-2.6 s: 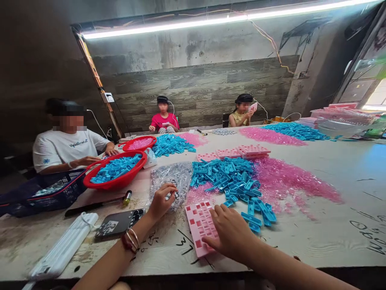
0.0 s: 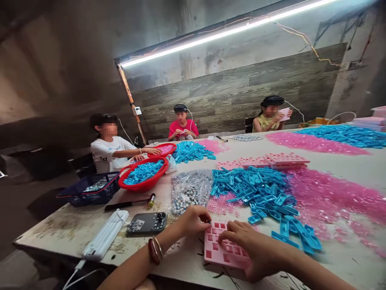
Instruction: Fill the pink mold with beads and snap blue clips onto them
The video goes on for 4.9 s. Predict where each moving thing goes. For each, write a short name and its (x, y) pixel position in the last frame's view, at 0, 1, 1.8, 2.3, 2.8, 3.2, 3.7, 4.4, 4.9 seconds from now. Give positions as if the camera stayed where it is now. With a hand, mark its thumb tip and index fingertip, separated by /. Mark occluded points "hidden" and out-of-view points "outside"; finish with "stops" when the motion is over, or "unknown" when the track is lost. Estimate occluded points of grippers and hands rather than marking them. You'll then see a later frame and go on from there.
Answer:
pink keyboard-shaped mold: (228, 246) (238, 259) (238, 260) (238, 259) (238, 259) (238, 259) (238, 260) stops
left hand: (209, 227)/(212, 225) (220, 237)/(225, 235) (221, 240)/(225, 235) (221, 240)/(224, 236) (222, 240)/(224, 235) (220, 239)/(224, 235) (220, 239)/(224, 235) (219, 237)/(222, 235) (216, 238)/(220, 234)
right hand: (254, 280)/(222, 249) (249, 234)/(238, 236) (232, 237)/(234, 238) (233, 232)/(229, 236) (236, 229)/(231, 239) (237, 237)/(232, 246) (235, 236)/(227, 243) (242, 246)/(235, 246) (232, 235)/(225, 230)

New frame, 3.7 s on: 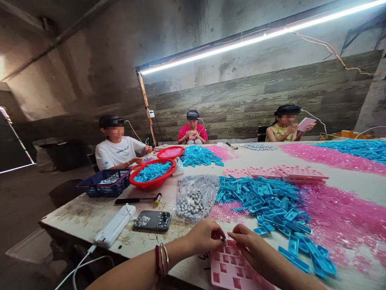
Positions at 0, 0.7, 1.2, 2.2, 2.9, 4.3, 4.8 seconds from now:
right hand: (238, 244)/(229, 250) (245, 255)/(237, 254) (235, 242)/(227, 235) (233, 241)/(225, 236) (230, 243)/(223, 239) (226, 241)/(224, 239) (225, 240)/(223, 238)

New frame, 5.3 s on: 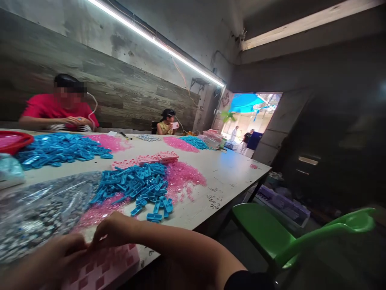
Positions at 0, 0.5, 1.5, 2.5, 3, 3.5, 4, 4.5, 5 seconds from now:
pink keyboard-shaped mold: (104, 268) (108, 262) (108, 262) (109, 265) (109, 264) (109, 263) (108, 265) (109, 265) (111, 264)
left hand: (91, 249)/(87, 259) (73, 234)/(78, 234) (46, 232)/(54, 229) (104, 245)/(114, 244) (100, 247)/(108, 242) (100, 245)/(107, 242) (96, 251)/(105, 239) (101, 244)/(102, 242) (102, 246)/(99, 250)
right hand: (97, 246)/(94, 246) (119, 222)/(112, 220) (139, 218)/(128, 221) (125, 233)/(117, 237) (125, 232)/(118, 235) (122, 232)/(115, 234) (108, 240)/(102, 242) (103, 245)/(98, 248) (106, 243)/(101, 248)

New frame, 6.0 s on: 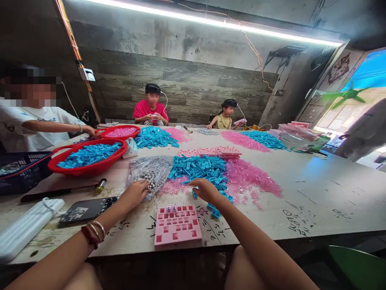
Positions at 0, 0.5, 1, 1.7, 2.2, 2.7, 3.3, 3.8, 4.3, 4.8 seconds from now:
pink keyboard-shaped mold: (177, 224) (177, 224) (177, 224) (177, 226) (175, 227) (173, 228) (173, 228) (174, 228) (171, 230) (172, 231)
left hand: (148, 188)/(152, 186) (145, 192)/(153, 189) (145, 190)/(150, 188) (179, 206)/(180, 202) (176, 207)/(181, 204) (176, 211)/(181, 207) (177, 212)/(182, 211) (178, 210)/(182, 213) (175, 212)/(178, 216) (173, 214)/(176, 213)
right hand: (194, 189)/(187, 186) (189, 193)/(183, 190) (197, 191)/(193, 189) (195, 210)/(189, 210) (192, 210)/(188, 209) (191, 211)/(186, 210) (190, 211)/(186, 210) (191, 211)/(186, 210) (189, 212)/(184, 212) (182, 208)/(178, 206)

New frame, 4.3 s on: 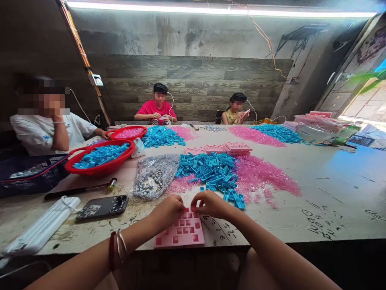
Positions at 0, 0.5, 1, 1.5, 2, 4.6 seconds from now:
left hand: (182, 210)/(186, 214) (181, 212)/(184, 211) (180, 210)/(179, 210) (183, 210)/(183, 211) (182, 211)/(177, 214) unknown
right hand: (196, 210)/(192, 210) (189, 206)/(185, 204) (183, 211)/(181, 210) (179, 212)/(179, 213) (180, 211)/(182, 216) (183, 210)/(182, 209)

